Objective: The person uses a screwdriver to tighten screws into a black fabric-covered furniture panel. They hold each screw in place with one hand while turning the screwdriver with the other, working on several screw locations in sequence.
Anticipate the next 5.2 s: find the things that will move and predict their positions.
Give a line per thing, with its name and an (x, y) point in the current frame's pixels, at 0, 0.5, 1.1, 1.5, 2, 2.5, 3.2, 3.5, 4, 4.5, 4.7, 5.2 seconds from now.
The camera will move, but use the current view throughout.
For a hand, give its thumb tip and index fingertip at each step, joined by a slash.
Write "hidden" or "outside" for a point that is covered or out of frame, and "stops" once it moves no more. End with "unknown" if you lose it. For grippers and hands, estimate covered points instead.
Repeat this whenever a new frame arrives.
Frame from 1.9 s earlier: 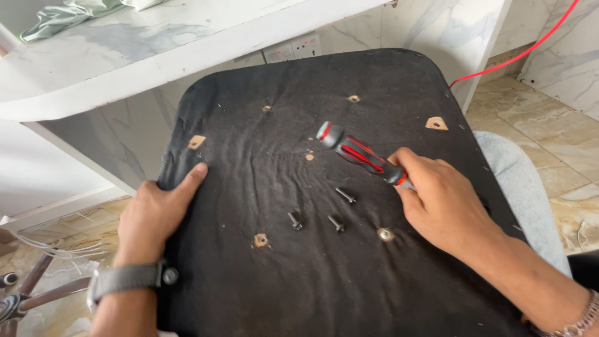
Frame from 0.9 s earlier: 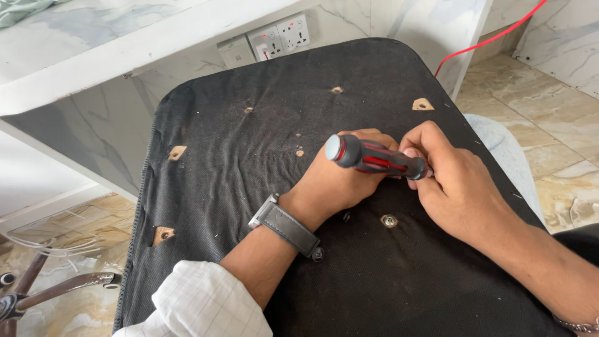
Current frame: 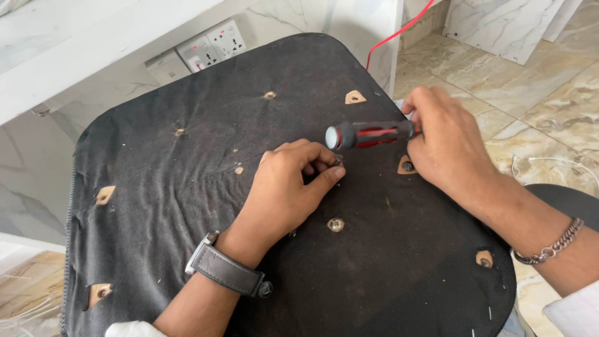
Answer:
red and black screwdriver: (379, 134) (314, 130) (350, 86) (324, 102) (381, 103) (383, 107) (368, 112) (328, 115) (328, 115) (334, 109) (356, 111) (368, 110)
black bolt: (338, 162) hidden hidden hidden (316, 178) (327, 201) (294, 181) (289, 167) (289, 171) (297, 168) (299, 169) (304, 169)
left hand: (341, 173)/(333, 165) (323, 156)/(319, 148) (330, 151)/(305, 169) (291, 150)/(285, 138) (293, 187)/(306, 148) (325, 216)/(320, 199) (292, 194)/(298, 164) (298, 176)/(297, 162) (289, 190)/(298, 160) (298, 186)/(301, 158) (303, 189)/(305, 156) (308, 186)/(312, 161)
right hand: (422, 135)/(411, 113) (346, 155)/(342, 143) (331, 114)/(344, 139) (330, 136)/(334, 90) (344, 99)/(363, 141) (345, 104)/(365, 145) (340, 125)/(366, 155) (322, 140)/(332, 153) (328, 145)/(335, 157) (329, 138)/(339, 149) (337, 126)/(341, 128) (327, 128)/(336, 119)

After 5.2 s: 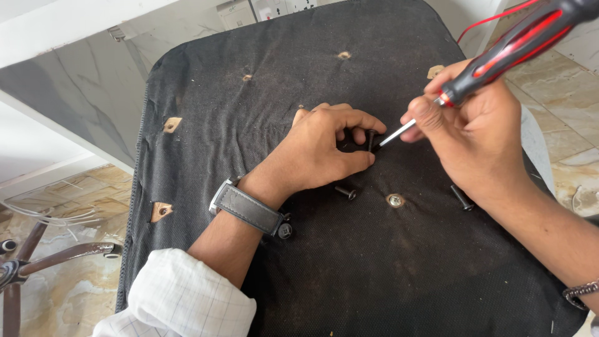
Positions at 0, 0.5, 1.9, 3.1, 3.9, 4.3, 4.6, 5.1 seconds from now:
red and black screwdriver: (468, 82) (470, 84) (474, 86) (484, 115) (482, 121) (483, 116) stops
left hand: (371, 160)/(380, 134) (378, 153)/(381, 138) (379, 146)/(383, 135) (367, 160)/(378, 132) (367, 154)/(372, 127) (367, 153)/(374, 127) (368, 153)/(375, 126) (369, 152)/(382, 122)
right hand: (413, 97)/(425, 89) (416, 96)/(420, 108) (408, 104)/(417, 111) (406, 126)/(418, 130) (407, 124)/(415, 128) (407, 124)/(418, 131) stops

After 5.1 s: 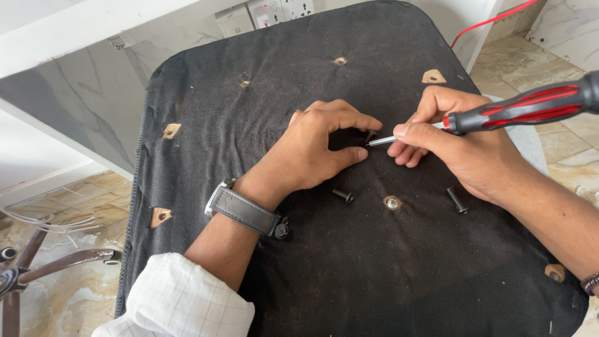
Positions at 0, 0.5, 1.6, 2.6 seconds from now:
red and black screwdriver: (477, 119) (478, 119) (481, 117) (448, 124)
right hand: (402, 128)/(414, 136) (406, 123)/(418, 132) (411, 120)/(419, 128) (432, 96)/(429, 126)

